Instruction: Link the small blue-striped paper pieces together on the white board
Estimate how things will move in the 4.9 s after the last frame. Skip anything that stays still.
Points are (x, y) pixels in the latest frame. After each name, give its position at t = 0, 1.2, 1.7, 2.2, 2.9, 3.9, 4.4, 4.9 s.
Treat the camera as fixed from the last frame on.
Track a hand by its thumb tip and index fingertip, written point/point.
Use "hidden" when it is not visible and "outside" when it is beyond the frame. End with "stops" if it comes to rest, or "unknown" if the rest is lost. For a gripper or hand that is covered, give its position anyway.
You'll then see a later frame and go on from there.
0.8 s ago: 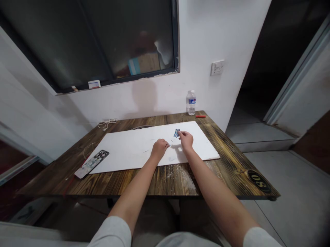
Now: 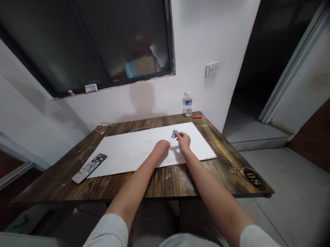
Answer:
stack of blue-striped paper pieces: (174, 134) (169, 137) (165, 139) (164, 140) (167, 139) (167, 140) (165, 141) (161, 143)
left hand: (166, 148)/(166, 147) (157, 143)/(159, 143) (160, 141)/(163, 140) (161, 143)/(163, 143) (133, 136)/(153, 135) (145, 152)/(144, 150) (143, 150)/(144, 152) (160, 143)/(157, 144)
right hand: (176, 132)/(175, 134) (170, 135)/(170, 138) (165, 137)/(166, 139) (164, 138)/(164, 140) (166, 137)/(167, 139) (167, 137)/(167, 140) (165, 139)/(166, 141) (161, 141)/(162, 143)

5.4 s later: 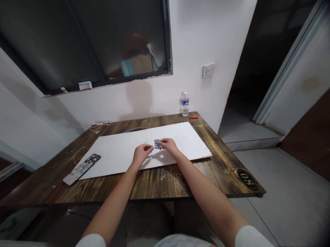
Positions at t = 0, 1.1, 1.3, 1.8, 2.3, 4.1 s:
left hand: (154, 148)/(153, 148) (148, 151)/(148, 153) (151, 146)/(151, 148) (153, 152)/(154, 152) (152, 156)/(151, 158) (155, 145)/(153, 146)

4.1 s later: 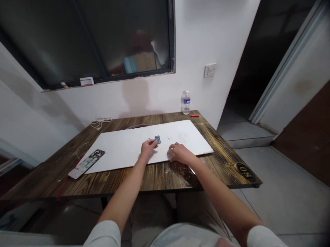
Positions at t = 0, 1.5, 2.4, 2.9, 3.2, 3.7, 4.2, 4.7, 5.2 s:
stack of blue-striped paper pieces: (158, 139) (162, 143) (157, 140) (157, 140) (157, 140) (157, 140) (157, 140) (160, 142) (163, 145)
left hand: (159, 141)/(157, 142) (162, 145)/(160, 147) (158, 141)/(156, 143) (158, 141)/(156, 143) (158, 141)/(156, 142) (157, 141)/(155, 142) (158, 142)/(157, 143) (161, 144)/(159, 146) (163, 149)/(161, 150)

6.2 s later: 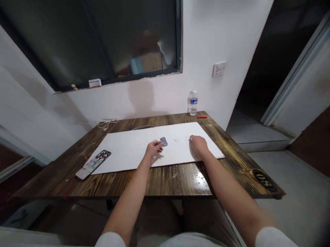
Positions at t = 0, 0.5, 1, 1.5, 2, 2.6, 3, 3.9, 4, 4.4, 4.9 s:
stack of blue-striped paper pieces: (163, 141) (164, 141) (164, 142) (168, 145) (170, 147) (163, 141) stops
left hand: (165, 143)/(162, 145) (164, 143)/(162, 145) (165, 144)/(162, 146) (169, 147)/(166, 149) (171, 151)/(167, 151) (164, 143)/(162, 145) stops
right hand: (192, 140)/(191, 141) (193, 141)/(190, 140) (178, 141)/(178, 142) (170, 148)/(171, 141) (169, 149)/(172, 149) (185, 136)/(185, 134) (179, 145)/(176, 140) (177, 145)/(175, 143) (177, 145)/(175, 144) (177, 146)/(176, 146) (180, 147)/(179, 148)

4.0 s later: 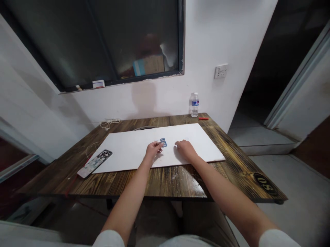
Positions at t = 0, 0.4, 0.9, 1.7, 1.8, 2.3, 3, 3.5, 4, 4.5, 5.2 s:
stack of blue-striped paper pieces: (163, 142) (164, 142) (164, 143) (165, 143) (166, 144) (169, 147) (165, 143) (164, 143) (164, 143) (164, 143) (167, 145)
left hand: (165, 144)/(162, 145) (165, 144)/(162, 145) (165, 144)/(163, 145) (166, 145)/(164, 147) (168, 146)/(165, 148) (170, 150)/(167, 151) (166, 145)/(164, 145) (165, 144)/(162, 144) (165, 144)/(163, 145) (165, 144)/(162, 145) (168, 147)/(165, 148)
right hand: (178, 147)/(176, 145) (177, 147)/(176, 147) (180, 148)/(179, 149) (171, 144)/(172, 145) (171, 144)/(172, 145) (169, 145)/(173, 146) (182, 140)/(181, 136) (187, 143)/(186, 137) (187, 143)/(184, 139) (186, 142)/(186, 143) (170, 146)/(172, 146)

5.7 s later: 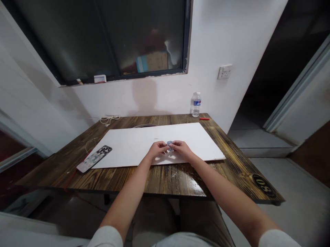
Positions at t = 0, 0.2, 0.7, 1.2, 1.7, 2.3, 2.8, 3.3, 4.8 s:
stack of blue-striped paper pieces: (170, 145) (173, 142) (176, 140) (176, 140) (175, 141) (175, 141) (174, 142) (171, 143) (171, 143)
left hand: (171, 147)/(167, 148) (165, 141)/(164, 143) (162, 147)/(160, 147) (160, 148)/(160, 149) (158, 148)/(159, 150) (160, 148)/(161, 148) (168, 146)/(167, 139) (171, 146)/(168, 143) (166, 143)/(166, 139)
right hand: (169, 145)/(170, 146) (173, 141)/(174, 143) (175, 139)/(177, 142) (175, 139)/(177, 142) (174, 139)/(176, 143) (174, 140)/(176, 143) (173, 141)/(175, 144) stops

